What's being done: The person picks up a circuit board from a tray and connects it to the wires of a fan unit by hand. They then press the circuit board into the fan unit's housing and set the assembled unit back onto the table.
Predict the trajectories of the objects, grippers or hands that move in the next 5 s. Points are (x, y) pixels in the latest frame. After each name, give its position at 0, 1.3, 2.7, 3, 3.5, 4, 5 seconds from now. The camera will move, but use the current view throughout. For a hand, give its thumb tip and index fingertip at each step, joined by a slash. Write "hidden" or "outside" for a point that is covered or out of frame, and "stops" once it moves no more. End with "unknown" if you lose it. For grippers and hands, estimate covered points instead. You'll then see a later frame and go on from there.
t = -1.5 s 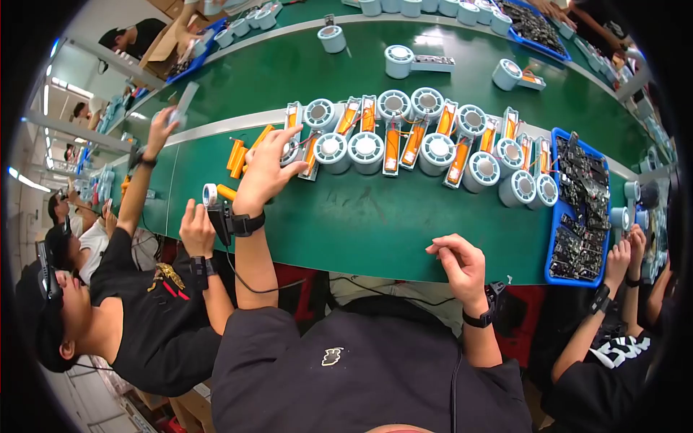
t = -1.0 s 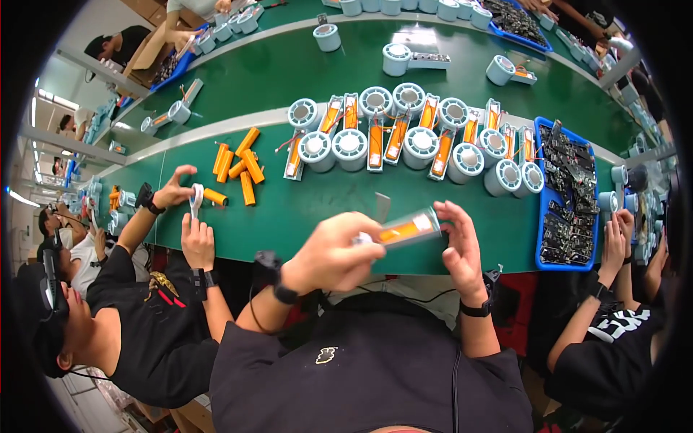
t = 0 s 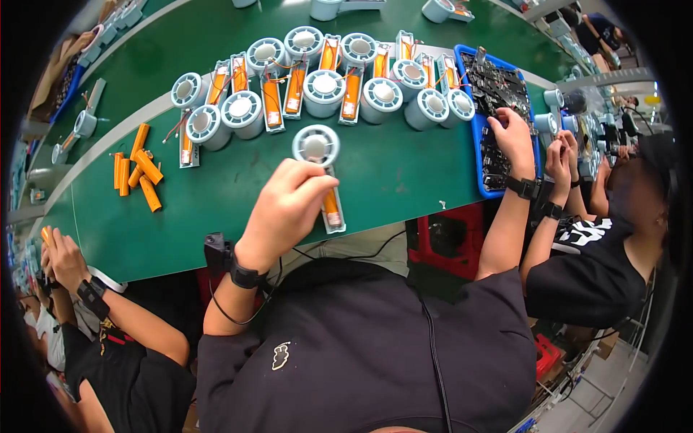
black circuit board: (498, 116) (281, 171) hidden (303, 190) (306, 190) (306, 192) (325, 191)
left hand: (322, 187)/(327, 178) (296, 184)/(274, 125) (321, 191)/(327, 181) (320, 196)/(320, 172) (322, 200)/(316, 172) (327, 201)/(319, 175) (327, 202)/(327, 173)
right hand: (492, 115)/(496, 111) (330, 182)/(331, 174) (330, 182)/(345, 175) (351, 179)/(366, 177) (330, 170)/(335, 162) (334, 181)/(329, 179) (340, 183)/(333, 180)

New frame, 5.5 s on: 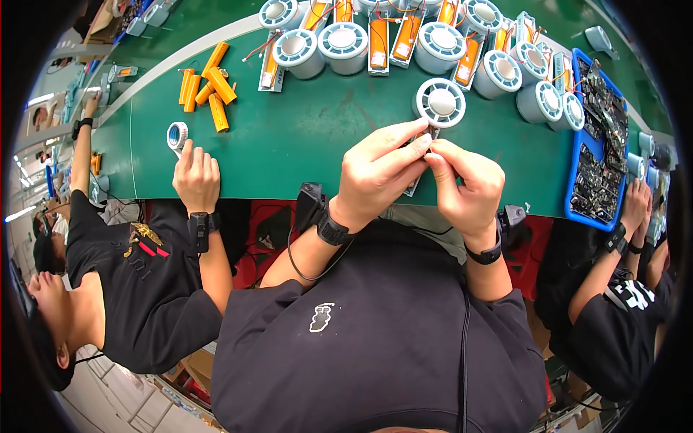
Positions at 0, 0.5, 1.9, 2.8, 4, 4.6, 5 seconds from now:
light blue fan unit with orange battery: (435, 121) (423, 133) (434, 122) (433, 121) (441, 141) (444, 137) (438, 127)
black circuit board: (391, 148) (363, 143) (400, 121) (388, 114) (480, 142) (471, 148) (474, 153)
left hand: (425, 160)/(431, 135) (379, 163)/(397, 146) (415, 157)/(418, 142) (412, 152)/(419, 143) (442, 144)/(445, 138) (442, 130)/(441, 129) (421, 142)/(429, 130)
right hand: (429, 157)/(429, 144) (424, 130)/(412, 112) (432, 148)/(429, 128) (430, 160)/(418, 126) (472, 149)/(477, 141) (462, 151)/(460, 134) (461, 152)/(464, 132)

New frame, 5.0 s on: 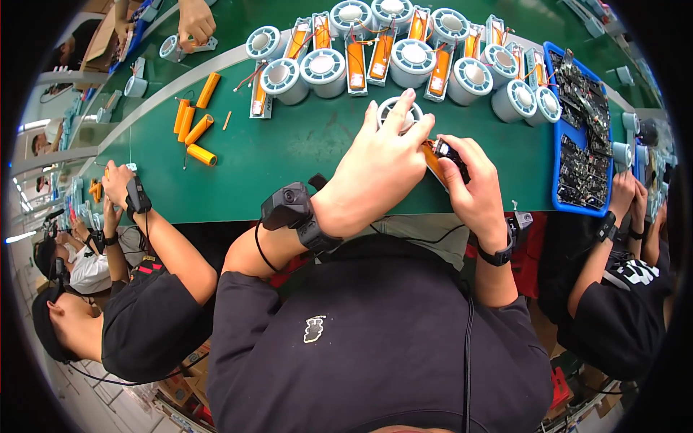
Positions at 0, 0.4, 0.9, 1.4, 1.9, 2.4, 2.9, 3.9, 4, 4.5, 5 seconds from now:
light blue fan unit with orange battery: (416, 139) (418, 136) (420, 135) (422, 131) (416, 129) (425, 139) outside outside stops
black circuit board: (454, 159) (456, 152) (460, 151) (459, 145) (443, 148) (442, 156) outside outside stops
light blue fan unit with orange battery: (181, 48) (181, 48) (181, 48) (181, 48) (181, 48) (181, 48) (181, 48) (390, 135) (398, 140) (402, 136) (402, 136)
black circuit board: hidden hidden hidden hidden hidden hidden hidden hidden hidden (578, 108) (519, 111)
left hand: (403, 155)/(410, 142) (407, 151)/(414, 140) (414, 153)/(420, 140) (415, 144)/(417, 130) (411, 152)/(416, 140) (407, 149)/(407, 147) outside (357, 125)/(392, 123) (358, 131)/(394, 132) (173, 416)/(149, 407) unknown
right hand: (443, 160)/(443, 140) (447, 155)/(450, 134) (455, 158)/(452, 135) (450, 148)/(450, 126) (439, 153)/(435, 130) (449, 156)/(436, 138) (438, 157)/(438, 143) (558, 110)/(559, 96) (558, 111)/(557, 98) (578, 119)/(576, 105) (518, 129)/(511, 114)

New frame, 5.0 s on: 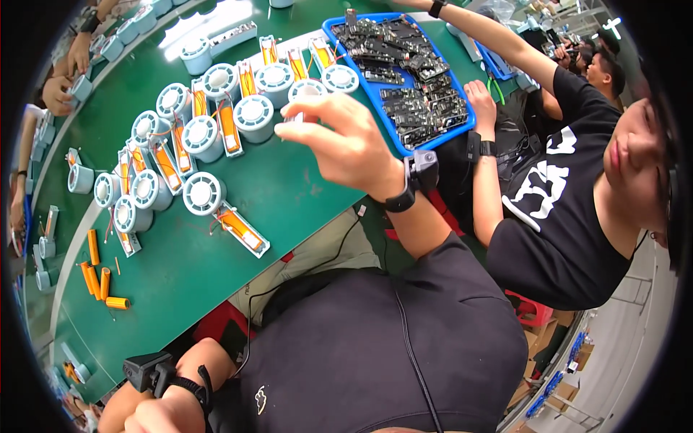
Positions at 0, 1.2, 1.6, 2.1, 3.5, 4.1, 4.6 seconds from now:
light blue fan unit with orange battery: (220, 209) (220, 209) (220, 209) (220, 209) (261, 183) (257, 201) (257, 213)
black circuit board: (292, 122) (257, 193) (257, 193) (257, 194) (291, 190) (293, 187) (300, 185)
right hand: (304, 135)/(282, 133) (276, 227)/(271, 219) (277, 230)/(273, 222) (279, 229)/(273, 222) (314, 210)/(307, 213) (326, 208)/(313, 190) (332, 206)/(324, 189)

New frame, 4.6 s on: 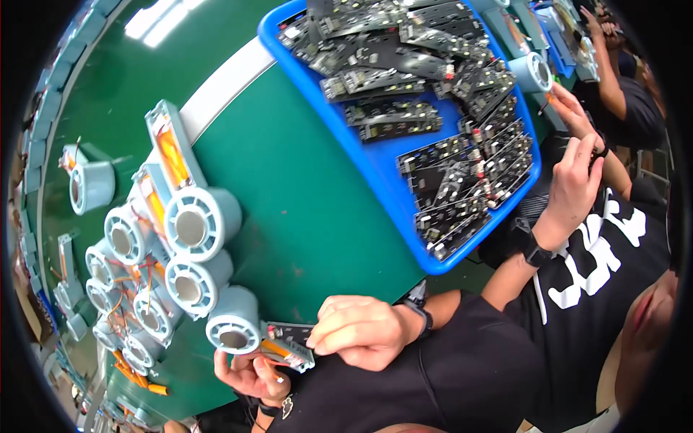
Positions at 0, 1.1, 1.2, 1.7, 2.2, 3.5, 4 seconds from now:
black circuit board: (291, 334) (310, 283) (324, 281) (246, 424) (228, 362) (251, 368) (252, 353)
left hand: (251, 357)/(209, 345) (266, 355)/(238, 341) (263, 359)/(242, 348) (263, 418)/(254, 414) (242, 351)/(232, 338) (252, 372)/(248, 350) (266, 360)/(242, 342)
right hand: (335, 345)/(321, 353) (333, 287)/(324, 276) (337, 294)/(334, 280) (294, 374)/(285, 377) (258, 367)/(253, 368) (281, 333)/(268, 342) (265, 346)/(255, 355)

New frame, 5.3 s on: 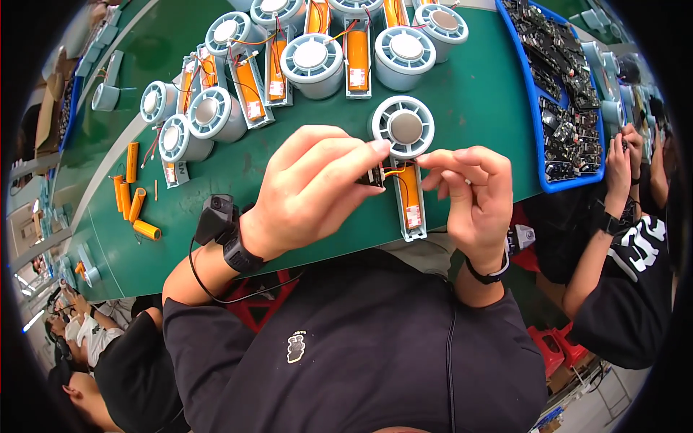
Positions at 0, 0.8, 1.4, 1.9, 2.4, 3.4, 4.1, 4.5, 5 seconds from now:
black circuit board: (374, 175) (373, 176) (376, 181) (357, 166) (339, 152) (360, 192) (377, 198) (362, 186) (372, 179)
light blue fan unit with orange battery: (107, 89) (107, 89) (107, 89) (107, 89) (107, 89) (107, 89) (107, 89) (107, 89) outside
left hand: (366, 182)/(386, 149) (371, 181)/(383, 149) (371, 186)/(382, 160) (361, 190)/(377, 173) (347, 157)/(353, 125) (371, 205)/(378, 166) (391, 214)/(404, 173) (260, 97)/(270, 59) outside
right hand: (441, 172)/(454, 151) (396, 168)/(389, 165) (389, 176)/(384, 173) (362, 193)/(371, 179) (387, 186)/(391, 177) (391, 179)/(396, 169) (396, 178)/(415, 179) (403, 180)/(414, 171) (401, 164)/(412, 162)

